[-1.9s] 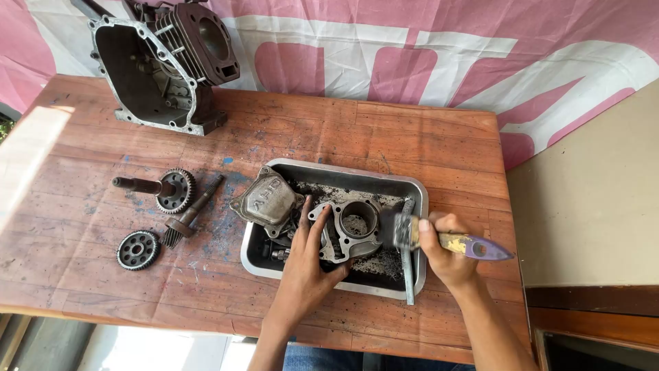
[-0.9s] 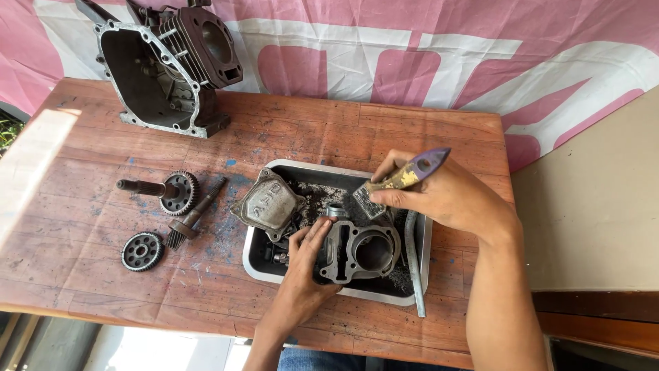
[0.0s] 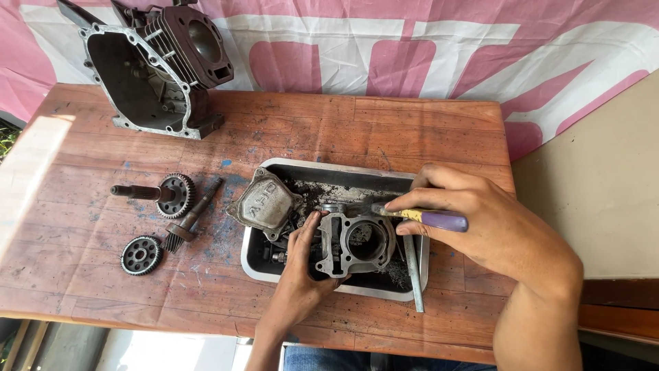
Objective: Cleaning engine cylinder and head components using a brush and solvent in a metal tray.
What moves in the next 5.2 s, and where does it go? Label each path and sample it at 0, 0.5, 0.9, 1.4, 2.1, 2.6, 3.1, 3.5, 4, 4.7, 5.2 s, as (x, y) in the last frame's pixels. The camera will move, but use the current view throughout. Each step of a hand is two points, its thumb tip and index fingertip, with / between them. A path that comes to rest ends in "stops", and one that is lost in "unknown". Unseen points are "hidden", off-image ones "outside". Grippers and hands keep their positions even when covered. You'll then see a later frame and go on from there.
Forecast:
paintbrush with purple and yellow handle: (410, 214) (406, 216) (386, 208) (378, 208) (385, 200) (386, 205) (378, 204) (372, 205) (373, 222) (391, 210) (399, 197)
gray metal engine cylinder block: (354, 244) (351, 233) (350, 232) (351, 232) (349, 226) (347, 219) stops
left hand: (347, 281)/(319, 214) (351, 273)/(313, 208) (352, 270)/(312, 206) (354, 272)/(312, 203) (350, 263)/(315, 200) (348, 253)/(315, 196) (347, 254)/(311, 195) (349, 256)/(307, 195) (346, 254)/(311, 195) (346, 257)/(313, 198) (346, 256)/(304, 197)
right hand: (405, 239)/(393, 213) (399, 238)/(387, 213) (386, 230)/(382, 196) (378, 225)/(380, 194) (385, 216)/(387, 191) (385, 221)/(385, 197) (380, 215)/(382, 191) (368, 218)/(368, 199) (371, 242)/(362, 217) (386, 230)/(373, 205) (397, 218)/(388, 196)

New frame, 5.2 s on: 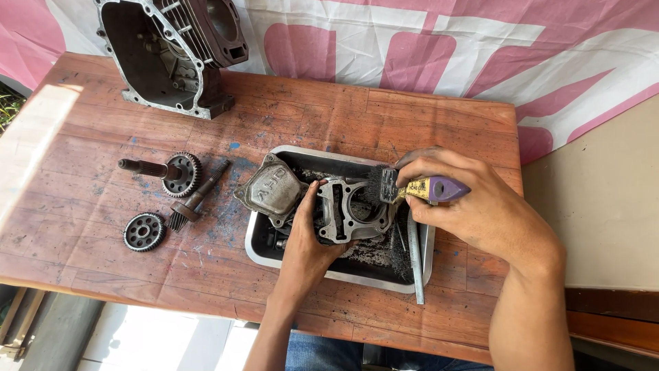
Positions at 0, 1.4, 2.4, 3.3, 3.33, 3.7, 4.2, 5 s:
paintbrush with purple and yellow handle: (415, 189) (400, 182) (386, 194) (399, 191) (395, 194) (402, 208) (388, 197) (399, 205)
left hand: (353, 246)/(315, 184) (354, 245)/(324, 183) (356, 244)/(322, 183) (357, 246)/(329, 187) (357, 246)/(329, 186) (358, 246)/(326, 186) (365, 248)/(335, 188) (364, 248)/(345, 193)
right hand: (411, 210)/(403, 186) (392, 199)/(394, 186) (376, 200)/(384, 198) (388, 200)/(394, 200) (384, 203)/(392, 204) (384, 225)/(390, 221) (364, 205)/(378, 204) (389, 231)/(383, 210)

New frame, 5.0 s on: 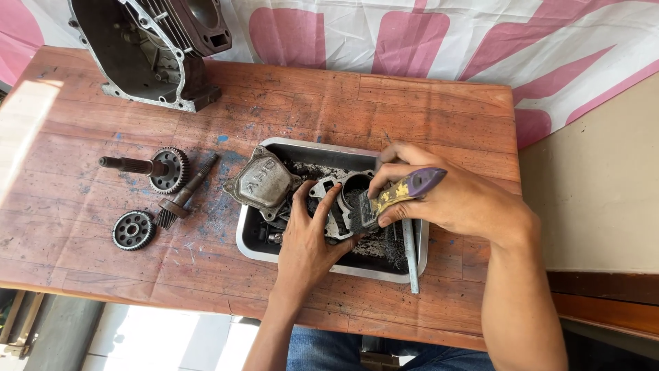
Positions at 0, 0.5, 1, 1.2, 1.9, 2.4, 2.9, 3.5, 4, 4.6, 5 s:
paintbrush with purple and yellow handle: (391, 196) (355, 173) (359, 158) (370, 152) (379, 151) (365, 189) (353, 169) (382, 157) (403, 156) (385, 171) (379, 180)
left hand: (359, 240)/(337, 184) (363, 237)/(308, 179) (363, 239)/(313, 179) (362, 238)/(318, 179) (363, 238)/(321, 179) (362, 238)/(321, 179) (363, 237)/(319, 179) (362, 238)/(320, 180) (361, 239)/(318, 182) (363, 240)/(344, 187) (364, 239)/(344, 186)
right hand: (382, 223)/(375, 202) (344, 198)/(347, 179) (345, 174)/(353, 156) (351, 159)/(354, 133) (357, 173)/(367, 162) (356, 214)/(346, 182) (339, 194)/(346, 176) (360, 178)/(361, 151) (373, 184)/(401, 186) (369, 183)/(372, 178) (359, 199)/(358, 190)

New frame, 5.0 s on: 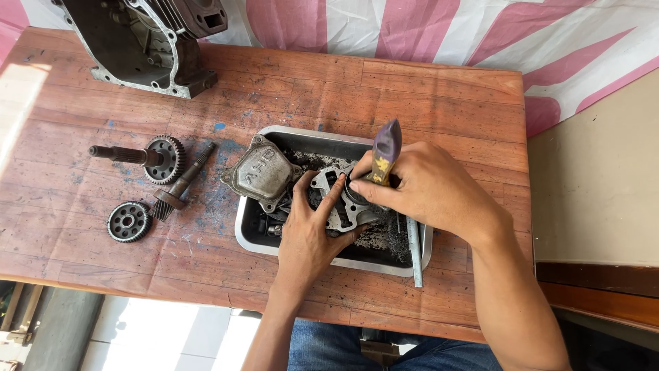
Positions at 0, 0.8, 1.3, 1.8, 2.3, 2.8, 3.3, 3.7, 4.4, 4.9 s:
paintbrush with purple and yellow handle: (380, 170) (403, 159) (387, 157) (395, 149) (429, 145) (417, 154) (392, 170) (383, 185) (468, 191) (447, 208)
gray metal engine cylinder block: (353, 197) (355, 196) (355, 201) (355, 201) (355, 200) (353, 200) (353, 200) (351, 201) (361, 207) (360, 208)
left hand: (363, 230)/(343, 175) (359, 233)/(328, 169) (362, 233)/(325, 171) (361, 232)/(324, 172) (362, 232)/(324, 173) (359, 235)/(325, 174) (361, 234)/(325, 173) (352, 240)/(330, 184) (339, 243)/(342, 200) (337, 243)/(343, 201)
right hand: (359, 189)/(358, 180) (381, 170)/(385, 169) (356, 166)/(363, 170) (354, 165)/(367, 163) (396, 154)/(402, 163) (389, 173)/(391, 170) (375, 179)/(384, 175) (372, 188)/(384, 177) (427, 208)/(432, 201) (419, 238)/(424, 219)

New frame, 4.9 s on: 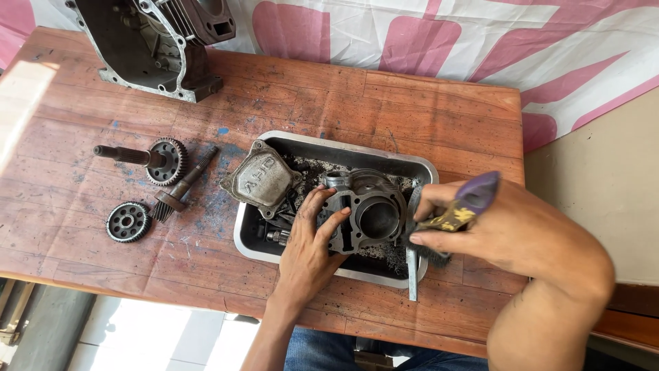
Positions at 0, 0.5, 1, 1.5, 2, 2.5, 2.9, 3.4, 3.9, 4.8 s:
paintbrush with purple and yellow handle: (451, 218) (405, 203) (390, 183) (414, 170) (415, 155) (442, 135) (427, 145) (413, 161) (410, 166) (407, 179)
gray metal engine cylinder block: (364, 215) (362, 210) (356, 209) (354, 206) stops
left hand: (340, 249)/(348, 208) (341, 248)/(341, 200) (348, 245)/(334, 195) (356, 239)/(320, 183) (358, 239)/(320, 182) (358, 240)/(320, 181) (359, 238)/(322, 181) (359, 237)/(325, 182) stops
right hand: (423, 247)/(429, 229) (384, 245)/(382, 207) (371, 213)/(378, 173) (370, 189)/(377, 179) (379, 165)/(391, 165) (407, 138)/(414, 137) (402, 158)/(411, 168) (390, 165)/(401, 164) (378, 177)/(396, 172) (378, 192)/(401, 195)

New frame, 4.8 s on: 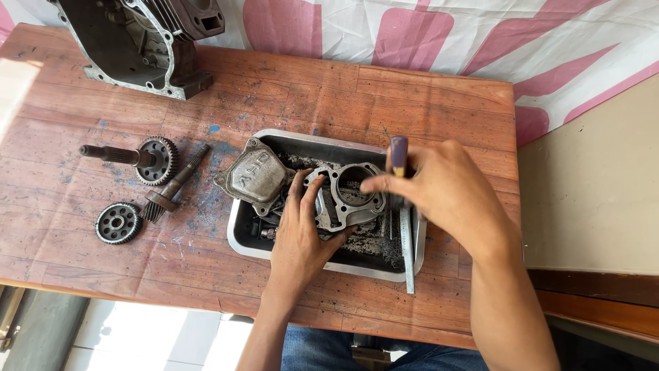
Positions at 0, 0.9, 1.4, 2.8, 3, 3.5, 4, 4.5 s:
paintbrush with purple and yellow handle: (397, 171) (395, 189) (359, 200) (364, 207) (377, 215) (376, 216) (390, 226) (397, 223)
left hand: (352, 233)/(318, 177) (341, 239)/(312, 176) (344, 233)/(313, 173) stops
right hand: (368, 185)/(392, 188) (370, 223)/(371, 209) (348, 230)/(370, 208) (359, 222)/(358, 203) (368, 234)/(362, 220) (364, 234)/(361, 223) (381, 246)/(395, 244) (392, 240)/(384, 236)

